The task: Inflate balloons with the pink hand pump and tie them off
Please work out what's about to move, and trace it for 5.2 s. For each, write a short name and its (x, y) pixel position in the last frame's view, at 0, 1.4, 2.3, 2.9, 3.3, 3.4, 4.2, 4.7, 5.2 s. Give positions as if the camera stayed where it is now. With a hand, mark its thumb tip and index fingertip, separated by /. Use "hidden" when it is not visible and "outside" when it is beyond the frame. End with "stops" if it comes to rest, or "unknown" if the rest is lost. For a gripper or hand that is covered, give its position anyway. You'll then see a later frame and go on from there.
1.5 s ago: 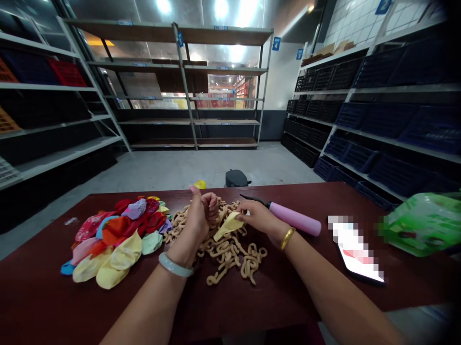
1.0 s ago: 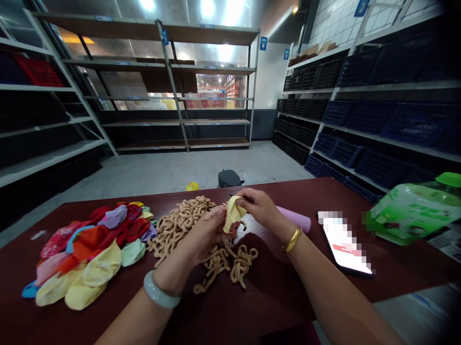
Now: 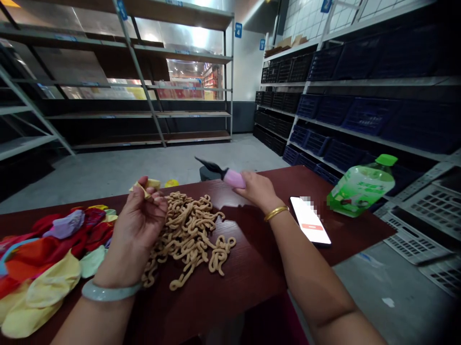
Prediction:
pale yellow balloon: (146, 187) (122, 198) (125, 196) (87, 199) (72, 197) (79, 195) (81, 196) (109, 194) outside
pink hand pump: (238, 180) (194, 214) (193, 214) (184, 219) (184, 223) (187, 222) (187, 225) (191, 222) (201, 209)
left hand: (140, 186)/(142, 179) (135, 189)/(140, 186) (150, 190)/(156, 188) (120, 188)/(121, 193) (106, 187)/(108, 192) (107, 186)/(109, 188) (98, 188)/(108, 178) (150, 191)/(159, 194) (62, 192)/(78, 197)
right hand: (233, 191)/(239, 180) (200, 222)/(199, 203) (197, 226)/(197, 205) (195, 231)/(187, 205) (195, 235)/(186, 208) (196, 235)/(186, 208) (197, 233)/(187, 215) (197, 230)/(188, 212) (208, 217)/(204, 199)

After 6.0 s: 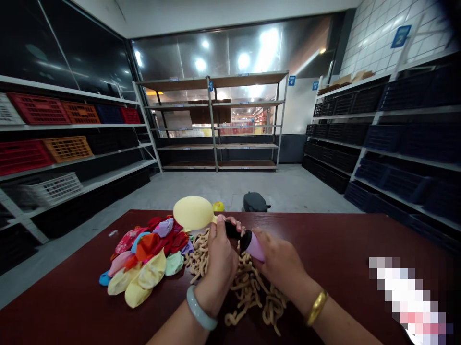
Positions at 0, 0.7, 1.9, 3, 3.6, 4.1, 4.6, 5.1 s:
pale yellow balloon: (194, 213) (192, 215) (196, 210) (185, 203) (194, 206) (157, 203) (185, 208) (173, 200)
pink hand pump: (256, 247) (262, 248) (261, 249) (262, 247) (265, 247) (263, 245) (266, 249) (263, 246)
left hand: (225, 215)/(226, 221) (223, 217)/(226, 224) (233, 218)/(233, 225) (219, 212)/(219, 218) (229, 217)/(231, 223) (201, 206)/(202, 211) (225, 218)/(227, 223) (213, 211)/(214, 215)
right hand: (257, 254)/(253, 231) (255, 255)/(260, 241) (250, 257)/(257, 243) (255, 255)/(260, 243) stops

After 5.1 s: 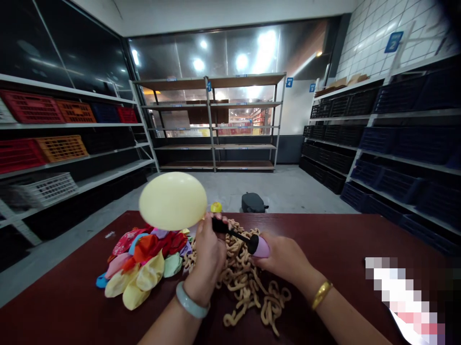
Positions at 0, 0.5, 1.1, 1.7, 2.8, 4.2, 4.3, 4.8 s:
pale yellow balloon: (173, 201) (166, 211) (167, 198) (190, 207) (177, 215) (156, 204) (144, 201) (161, 214)
left hand: (212, 212)/(213, 217) (209, 214)/(210, 219) (209, 212)/(212, 216) (223, 219)/(228, 222) (230, 221)/(231, 227) (212, 215)/(213, 220) (199, 211)/(200, 216) (216, 218)/(218, 223)

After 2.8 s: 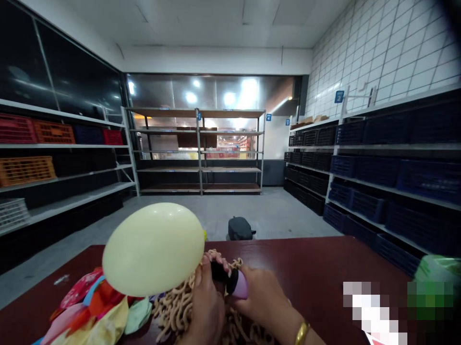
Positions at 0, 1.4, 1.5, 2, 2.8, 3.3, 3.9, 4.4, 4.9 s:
pale yellow balloon: (153, 249) (132, 238) (119, 234) (136, 249) (69, 260) (149, 248) (89, 248) (153, 242) (130, 233)
left hand: (209, 253)/(211, 259) (192, 247)/(193, 253) (178, 243)/(179, 248) (195, 250)/(198, 256) (159, 240)/(164, 246) (209, 255)/(211, 261) (168, 238)/(170, 244) (206, 253)/(208, 259) (191, 244)/(192, 250)
right hand: (233, 297)/(237, 278) (232, 298)/(235, 281) (236, 296)/(239, 280) (238, 298)/(242, 279) (238, 295)/(243, 278) (233, 300)/(239, 278) (241, 291)/(246, 275) (237, 297)/(242, 280) (236, 296)/(241, 278)

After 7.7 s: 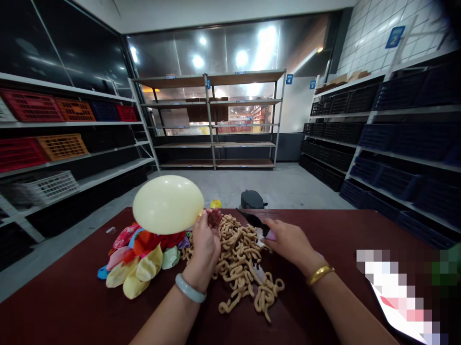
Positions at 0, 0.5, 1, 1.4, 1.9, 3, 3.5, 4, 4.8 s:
pale yellow balloon: (168, 204) (196, 179) (209, 184) (209, 184) (207, 189) (227, 188) (220, 184) (264, 169) (241, 186)
pink hand pump: (271, 234) (307, 247) stops
tan cord tie: hidden hidden hidden hidden (264, 220) (234, 219) (224, 219) (239, 209) (242, 224)
left hand: (207, 210)/(210, 213) (224, 214)/(220, 223) (230, 213)/(227, 221) (232, 215)/(232, 216) (222, 211)/(221, 220) (242, 225)/(239, 228) (234, 219)/(229, 224) (242, 206)/(234, 208) (242, 219)/(242, 222)
right hand: (265, 240)/(264, 223) (270, 235)/(269, 226) (255, 240)/(255, 237) (250, 240)/(253, 240) (272, 209)/(270, 213) (228, 198)/(231, 201) (232, 218)/(235, 228) unknown

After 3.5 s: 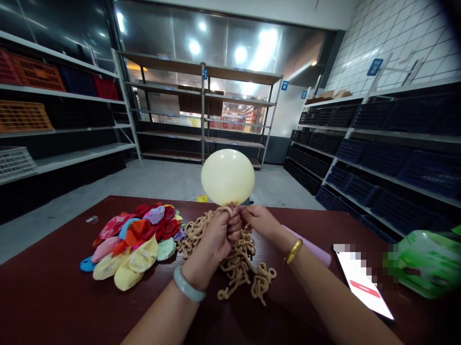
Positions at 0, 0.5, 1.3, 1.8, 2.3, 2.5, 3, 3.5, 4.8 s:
pale yellow balloon: (228, 177) (271, 168) (243, 182) (243, 175) (244, 166) (246, 165) (244, 171) (244, 166) (245, 173)
tan cord tie: (229, 211) (244, 203) (244, 217) (245, 215) (248, 213) (246, 211) (250, 215) (248, 215) (252, 214)
left hand: (239, 211)/(233, 216) (247, 200)/(240, 202) (243, 212)/(243, 216) (241, 217)/(245, 217) (248, 211)/(251, 218) (247, 210)/(249, 217) (250, 212)/(252, 218) (249, 213)/(253, 215) (249, 211)/(252, 213)

